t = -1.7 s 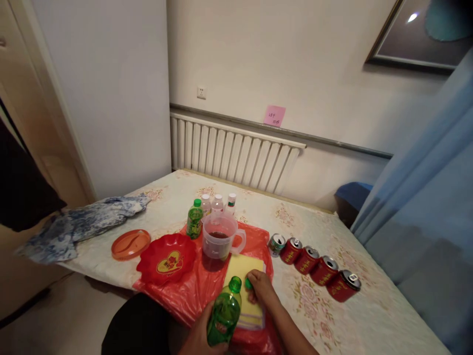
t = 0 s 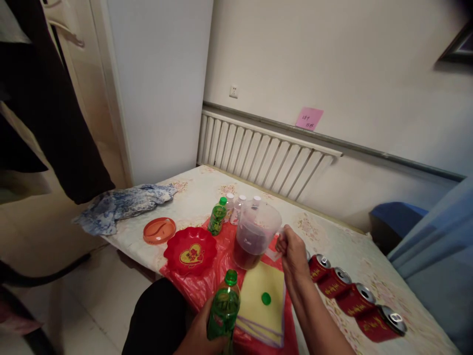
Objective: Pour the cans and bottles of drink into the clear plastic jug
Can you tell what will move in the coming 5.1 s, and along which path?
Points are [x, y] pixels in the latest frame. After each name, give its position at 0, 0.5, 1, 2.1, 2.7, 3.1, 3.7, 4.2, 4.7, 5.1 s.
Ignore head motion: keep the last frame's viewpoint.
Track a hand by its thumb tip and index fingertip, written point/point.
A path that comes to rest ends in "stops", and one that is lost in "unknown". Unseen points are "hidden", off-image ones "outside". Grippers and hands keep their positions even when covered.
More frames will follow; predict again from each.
green plastic tea bottle: [224, 309] [242, 319] [258, 328] [259, 329] stops
clear plastic jug: [255, 236] [314, 283] [356, 352] stops
left hand: [229, 337]/[227, 290] [238, 348]/[242, 300] outside/[258, 309] [257, 353]/[259, 311] [256, 350]/[258, 311] [256, 351]/[258, 310] [256, 354]/[259, 311] stops
right hand: [285, 226]/[286, 242] [358, 265]/[374, 294] [395, 322]/[402, 346] [380, 322]/[393, 347] [381, 322]/[394, 346] [377, 322]/[392, 345] [375, 321]/[394, 347] stops

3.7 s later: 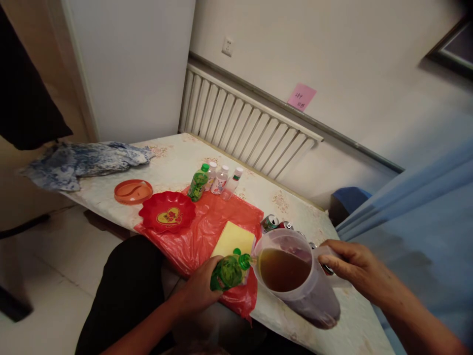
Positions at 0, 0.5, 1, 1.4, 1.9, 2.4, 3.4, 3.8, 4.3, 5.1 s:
green plastic tea bottle: [227, 272] [227, 272] [227, 273] [226, 273] [226, 274] [225, 273] [224, 272] [221, 271] [212, 275] [208, 272]
clear plastic jug: [293, 276] [294, 276] [295, 276] [295, 276] [295, 276] [294, 274] [283, 273] [277, 258] [231, 207] [215, 208]
left hand: [221, 289]/[228, 259] [221, 288]/[227, 259] [219, 289]/[226, 259] [221, 289]/[226, 260] [221, 289]/[226, 260] [219, 289]/[226, 261] [219, 289]/[224, 260] [216, 290]/[222, 260] [212, 293]/[217, 263] [206, 288]/[213, 259]
right hand: [316, 254]/[324, 271] [316, 253]/[323, 270] [318, 253]/[326, 269] [317, 254]/[326, 270] [317, 254]/[326, 270] [316, 253]/[324, 268] [307, 256]/[311, 269] [307, 238]/[310, 255] [258, 201]/[260, 212] [246, 217]/[244, 217]

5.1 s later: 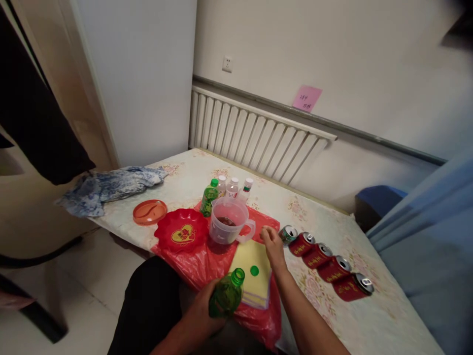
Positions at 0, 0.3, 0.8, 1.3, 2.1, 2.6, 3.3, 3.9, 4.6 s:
green plastic tea bottle: [225, 297] [233, 298] [244, 302] [255, 309] [256, 311] [257, 309] [275, 303] [327, 298] [368, 307]
green bottle cap: [254, 270] [256, 271] [275, 278] [283, 292] [284, 295] [287, 293] [298, 277] [370, 281] [406, 299]
left hand: [225, 316]/[230, 281] [231, 320]/[237, 284] [242, 328]/[247, 289] [253, 333]/[258, 299] [253, 333]/[259, 301] [253, 330]/[261, 296] [274, 329]/[279, 283] [257, 269]/[255, 274] [252, 270]/[251, 271]
right hand: [262, 232]/[259, 232] [256, 277]/[254, 265] [274, 285]/[264, 271] [285, 298]/[280, 286] [277, 294]/[275, 290] [281, 293]/[279, 288] [277, 315]/[277, 284] [338, 298]/[339, 280] [372, 308]/[381, 298]

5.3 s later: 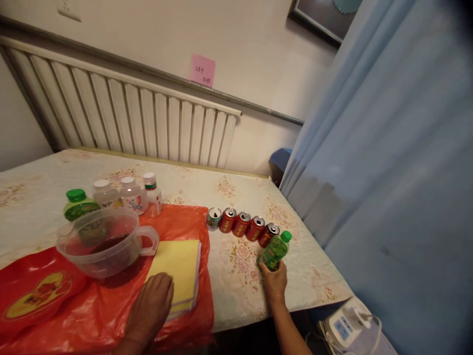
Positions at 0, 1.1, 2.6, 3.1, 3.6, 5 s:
left hand: [173, 284]/[173, 285] [167, 287]/[172, 288] [166, 288]/[171, 287] [167, 288]/[171, 287] [165, 289]/[171, 288] [162, 295]/[172, 287]

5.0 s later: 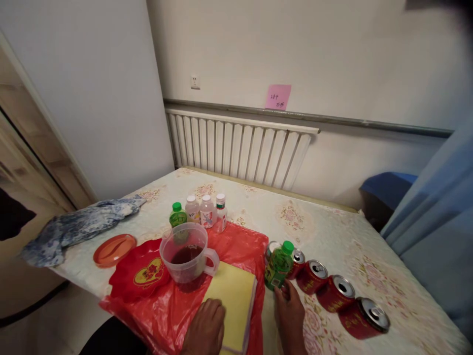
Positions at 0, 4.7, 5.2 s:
green plastic tea bottle: [279, 266] [236, 259] [236, 259]
green bottle cap: [287, 248] [276, 247] [276, 247]
clear bottle with green and red label: [220, 213] [227, 329] [226, 333]
white bottle cap: [220, 197] [242, 310] [245, 310]
left hand: [216, 319]/[226, 317] [202, 310]/[216, 315] unknown
right hand: [278, 287]/[281, 279] [241, 317]/[254, 304] [247, 317]/[257, 299]

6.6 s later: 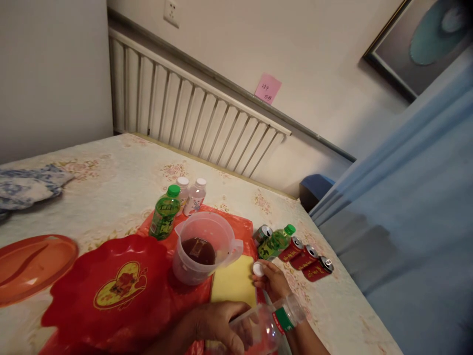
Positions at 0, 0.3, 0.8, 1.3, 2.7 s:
clear plastic jug: [202, 248] [202, 248] [202, 248] [201, 251] [333, 297]
clear bottle with green and red label: [262, 327] [264, 326] [265, 328] [265, 322] [234, 277]
white bottle cap: [258, 268] [242, 270] [240, 274] [240, 274] hidden
left hand: outside/[255, 331] outside/[253, 331] outside/[254, 332] outside/[253, 332] [215, 303]/[231, 267]
right hand: [258, 265]/[258, 263] [244, 266]/[244, 263] [252, 247]/[244, 245] [238, 250]/[235, 265] [393, 271]/[396, 295]

